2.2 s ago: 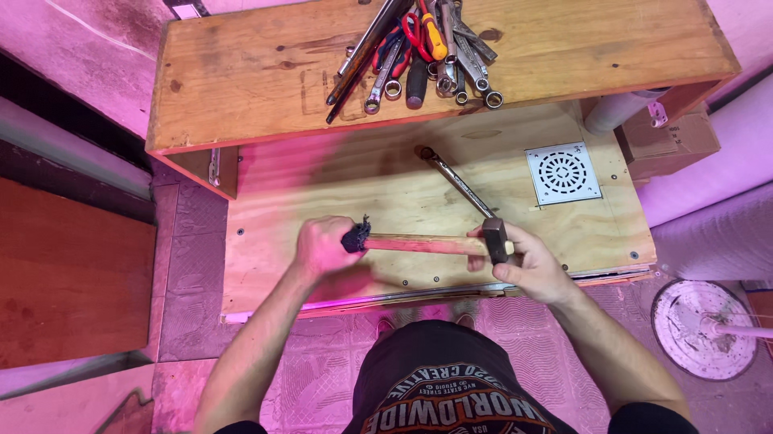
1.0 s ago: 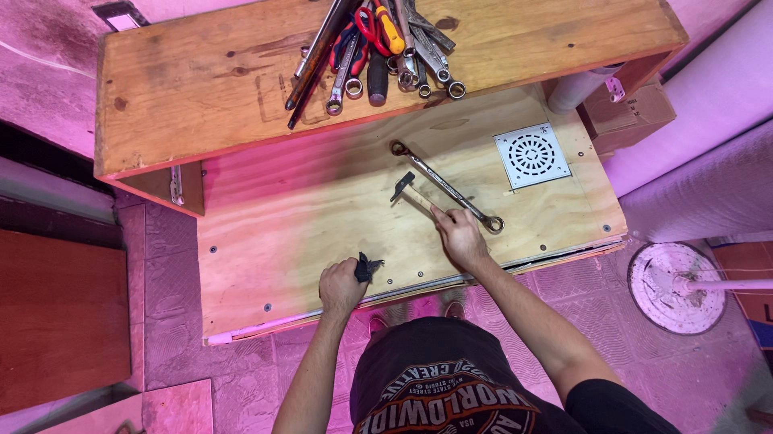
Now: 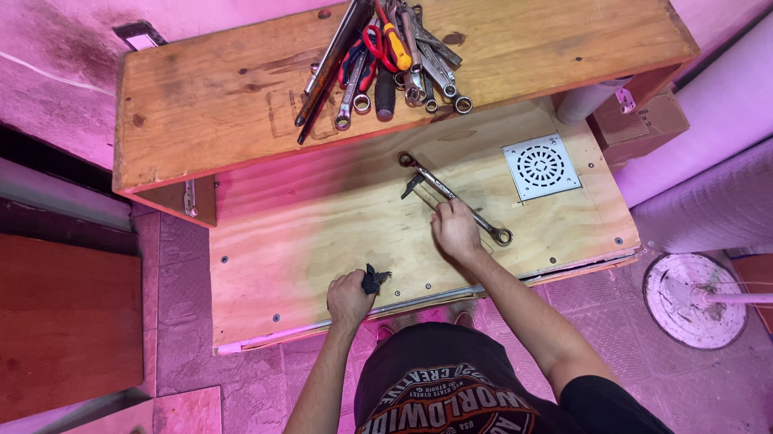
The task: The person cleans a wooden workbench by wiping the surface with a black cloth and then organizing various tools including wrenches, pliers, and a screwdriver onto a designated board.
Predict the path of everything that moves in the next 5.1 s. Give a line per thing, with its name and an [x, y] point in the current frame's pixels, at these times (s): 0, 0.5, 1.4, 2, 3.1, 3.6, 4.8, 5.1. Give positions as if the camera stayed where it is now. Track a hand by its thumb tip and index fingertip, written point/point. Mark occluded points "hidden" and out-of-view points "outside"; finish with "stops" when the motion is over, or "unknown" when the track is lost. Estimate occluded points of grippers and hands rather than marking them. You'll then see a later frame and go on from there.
small wooden-handled hammer: [431, 203] [435, 207] [443, 216] stops
black cloth: [374, 281] [341, 259] [332, 268] [342, 227] [341, 235] [347, 234] [385, 258] [377, 257]
yellow and red screwdriver: [389, 31] [389, 31] [400, 7] [380, 206] [373, 261] [390, 261] [373, 241] [358, 241]
left hand: [372, 286]/[364, 281] [349, 256]/[347, 261] [300, 257]/[326, 244] [291, 218]/[335, 198] [321, 220]/[343, 228] [336, 230]/[332, 244] [385, 247]/[380, 228] [377, 235]/[368, 230]
right hand: [433, 215]/[436, 209] [393, 189]/[407, 199] [426, 12]/[424, 48] [399, 226]/[390, 231] [391, 286]/[395, 278] [418, 266]/[415, 270] [397, 263]/[398, 247] [398, 258]/[391, 249]

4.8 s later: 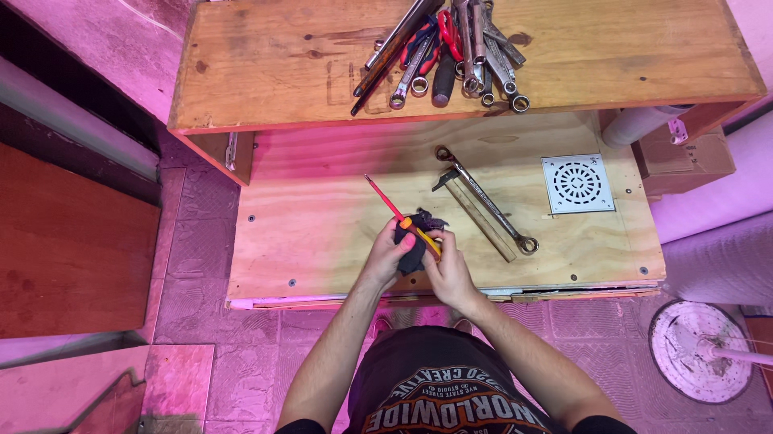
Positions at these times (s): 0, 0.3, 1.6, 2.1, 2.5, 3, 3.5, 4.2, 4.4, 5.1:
black cloth: [415, 244] [408, 241] [398, 270] [380, 278] [375, 276] [408, 248] [436, 209] [465, 221] [476, 225] [507, 219]
yellow and red screwdriver: [407, 224] [393, 222] [423, 220] [463, 224] [465, 223] [491, 225] stops
red-handled scissors: [448, 29] [448, 29] [448, 29] [448, 29] [448, 29] [448, 29] [448, 29] [448, 29] [448, 29] [451, 10]
left hand: [418, 232]/[415, 214] [412, 220]/[404, 214] [410, 258]/[399, 246] [390, 272]/[384, 263] [385, 271]/[381, 260] [418, 258]/[401, 210] [414, 217]/[409, 202] [448, 179]/[446, 163] [464, 123]/[453, 113] [449, 37]/[447, 37]
right hand: [427, 250]/[430, 235] [430, 245]/[424, 235] [411, 225]/[411, 212] [464, 233]/[466, 219] [466, 234]/[467, 222] [416, 232]/[417, 228] [484, 213]/[488, 207] [465, 212]/[465, 201] [478, 214]/[476, 205] [519, 205]/[508, 193]

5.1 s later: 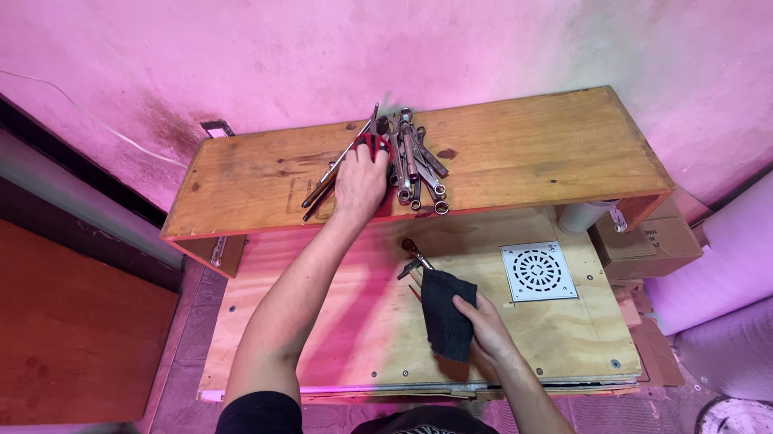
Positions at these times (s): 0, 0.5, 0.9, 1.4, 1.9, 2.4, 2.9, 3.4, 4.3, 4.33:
black cloth: [448, 312] [438, 275] [429, 304] [395, 335] [377, 342] [466, 285] [378, 335] [421, 300] [374, 342] [376, 344]
red-handled scissors: [376, 143] [392, 273] [400, 304] [369, 329] [351, 339] [371, 341] [405, 369] [366, 333] [357, 318] [357, 319]
left hand: [376, 162]/[376, 162] [375, 270]/[387, 274] [396, 317]/[391, 314] [365, 345]/[365, 338] [355, 358]/[351, 358] [377, 349]/[363, 356] [385, 354]/[370, 358] [372, 340]/[367, 344] [368, 325]/[362, 330] [369, 328]/[362, 333]
right hand: [455, 299]/[450, 286] [460, 266]/[448, 252] [425, 293]/[425, 283] [392, 326]/[391, 311] [372, 333]/[373, 322] [481, 280]/[487, 268] [372, 348]/[382, 325] [423, 301]/[424, 280] [364, 344]/[381, 335] [366, 347]/[382, 338]

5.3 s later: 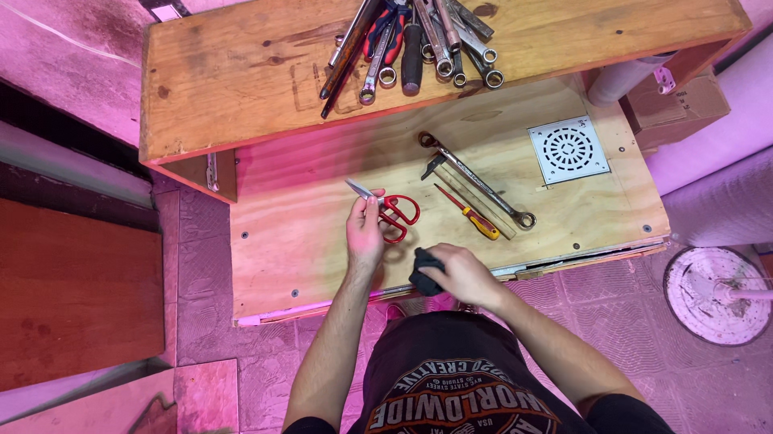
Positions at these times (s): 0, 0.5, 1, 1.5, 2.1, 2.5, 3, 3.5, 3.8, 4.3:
black cloth: [426, 271] [416, 225] [421, 254] [475, 249] [499, 244] [497, 232] [485, 178] [481, 191] [487, 194] [494, 211]
red-handled scissors: [383, 204] [398, 211] [367, 208] [401, 221] [425, 206] [433, 212] hidden hidden hidden [428, 196]
left hand: [372, 200]/[383, 192] [403, 209]/[405, 205] [358, 193]/[365, 191] [397, 199]/[397, 207] [430, 202]/[419, 203] [441, 200]/[427, 199] [478, 174]/[471, 173] [480, 185]/[444, 129] [473, 197]/[467, 186] [436, 74]/[404, 60]
right hand: [425, 270]/[423, 258] [408, 225]/[425, 222] [414, 250]/[410, 257] [466, 239]/[463, 243] [490, 227]/[487, 232] [501, 215]/[496, 208] [491, 183]/[494, 172] [494, 189]/[512, 137] [497, 199]/[505, 183] [491, 198]/[487, 195]

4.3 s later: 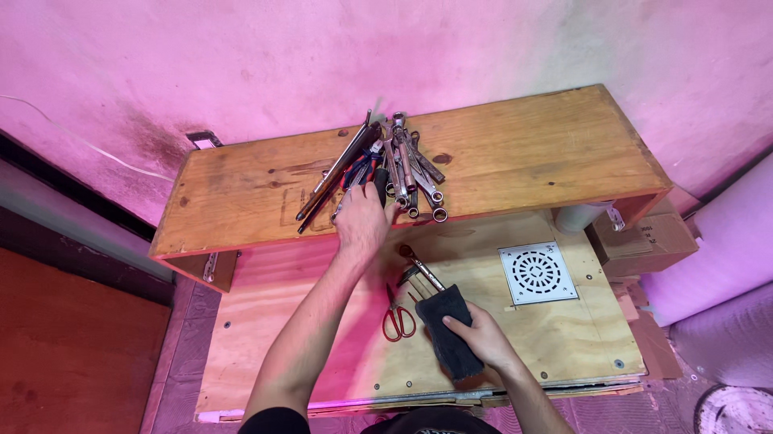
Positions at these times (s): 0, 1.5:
black cloth: [448, 330] [398, 326]
black-handled screwdriver: [382, 176] [402, 309]
left hand: [399, 206]/[371, 194] [383, 356]/[382, 335]
right hand: [445, 318]/[444, 313] [418, 285]/[393, 307]

